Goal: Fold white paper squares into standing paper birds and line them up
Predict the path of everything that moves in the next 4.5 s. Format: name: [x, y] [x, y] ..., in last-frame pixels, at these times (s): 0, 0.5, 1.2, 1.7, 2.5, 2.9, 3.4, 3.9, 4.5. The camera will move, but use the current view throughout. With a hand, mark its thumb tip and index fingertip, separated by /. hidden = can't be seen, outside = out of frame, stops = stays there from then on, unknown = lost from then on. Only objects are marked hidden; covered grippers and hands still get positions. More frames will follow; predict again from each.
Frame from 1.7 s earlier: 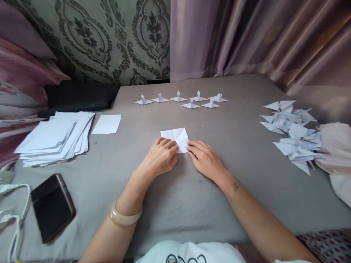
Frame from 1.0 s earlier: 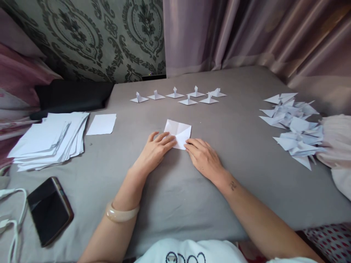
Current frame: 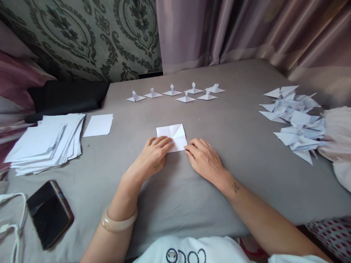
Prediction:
left hand: [161, 154]/[176, 146] [176, 150]/[177, 151] [176, 147]/[175, 150] [176, 146]/[174, 148] [177, 145]/[174, 147] [177, 146]/[174, 147] [177, 146]/[175, 148] [175, 146]/[172, 148] [169, 143]/[164, 149]
right hand: [188, 151]/[185, 151] [187, 152]/[185, 152] [187, 148]/[186, 151] [186, 147]/[187, 151] [189, 147]/[191, 146] [192, 143]/[190, 141] [187, 146]/[180, 145] [186, 153]/[177, 152] [186, 155]/[176, 152]

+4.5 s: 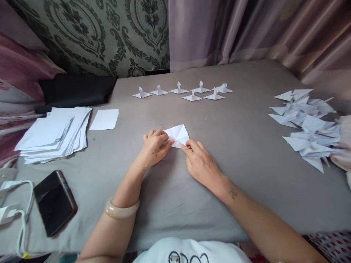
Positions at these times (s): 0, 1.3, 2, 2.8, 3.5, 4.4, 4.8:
partly folded white paper: [177, 135] [184, 137] [190, 132] [186, 131] stops
left hand: [173, 141]/[169, 147] [175, 144]/[178, 145] [179, 148]/[182, 150] [174, 144]/[177, 146] [175, 143]/[173, 142] [170, 144]/[175, 143] [176, 143]/[175, 145]
right hand: [191, 154]/[180, 150] [189, 151]/[188, 143] [192, 148]/[186, 146] [187, 139]/[189, 144] [186, 137]/[188, 140] stops

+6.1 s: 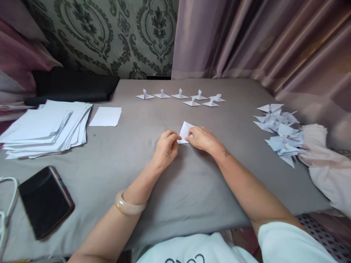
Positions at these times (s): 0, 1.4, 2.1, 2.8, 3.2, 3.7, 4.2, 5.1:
left hand: [174, 142]/[182, 141] [179, 149]/[188, 143] [179, 148]/[184, 146] [180, 141]/[180, 140] [178, 141]/[179, 138] [174, 140]/[175, 136] [175, 140]/[178, 139] [177, 147]/[182, 147]
right hand: [187, 138]/[188, 138] [195, 146]/[190, 141] [195, 149]/[188, 145] [197, 149]/[185, 142] [192, 152]/[184, 144] [187, 154]/[183, 143] [180, 155]/[177, 145] [185, 143]/[191, 137]

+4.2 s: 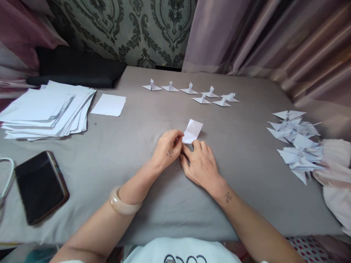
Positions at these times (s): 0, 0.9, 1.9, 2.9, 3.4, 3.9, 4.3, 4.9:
partly folded white paper: [192, 131] [192, 132] [195, 131] [186, 135] [184, 132] [183, 134] stops
left hand: [179, 139]/[184, 138] [180, 147]/[187, 147] [178, 142]/[185, 137] [186, 148]/[191, 149] [192, 148]/[195, 141] [184, 146]/[188, 146] [187, 146]/[188, 143] [189, 148]/[187, 137]
right hand: [184, 156]/[181, 144] [190, 143]/[198, 138] [199, 148]/[197, 137] [200, 138]/[193, 133] [200, 151]/[194, 144] [198, 150]/[193, 143] stops

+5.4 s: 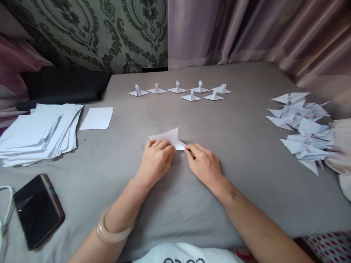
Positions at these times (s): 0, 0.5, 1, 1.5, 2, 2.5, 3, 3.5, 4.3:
partly folded white paper: [169, 139] [169, 138] [169, 137] [169, 136] [169, 136] [168, 137] [168, 137] [169, 137] [180, 137]
left hand: [175, 150]/[175, 152] [176, 147]/[174, 153] [175, 145]/[173, 149] [175, 144]/[172, 147] [175, 145]/[172, 147] [175, 145]/[172, 146] [170, 146]/[170, 145] [170, 147]/[171, 145] [174, 148]/[177, 150]
right hand: [188, 151]/[185, 151] [188, 148]/[186, 150] [187, 148]/[187, 150] [187, 147]/[188, 149] [189, 147]/[193, 146] [188, 149]/[183, 147] [177, 148]/[180, 146] [178, 148]/[187, 139] [187, 150]/[182, 146]

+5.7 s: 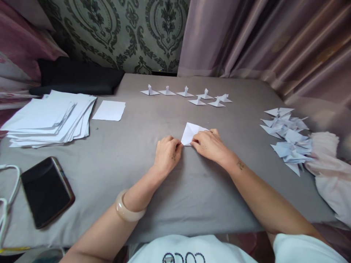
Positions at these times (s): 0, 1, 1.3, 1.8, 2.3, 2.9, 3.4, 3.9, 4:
left hand: [181, 145]/[182, 147] [179, 144]/[179, 147] [178, 144]/[177, 145] [181, 148]/[190, 148] [183, 150]/[192, 149] [183, 150]/[192, 145] stops
right hand: [193, 142]/[196, 149] [195, 141]/[194, 145] [194, 141]/[195, 145] [194, 143]/[193, 142] [203, 134]/[197, 134] [202, 147]/[196, 143] [197, 153]/[193, 145] stops

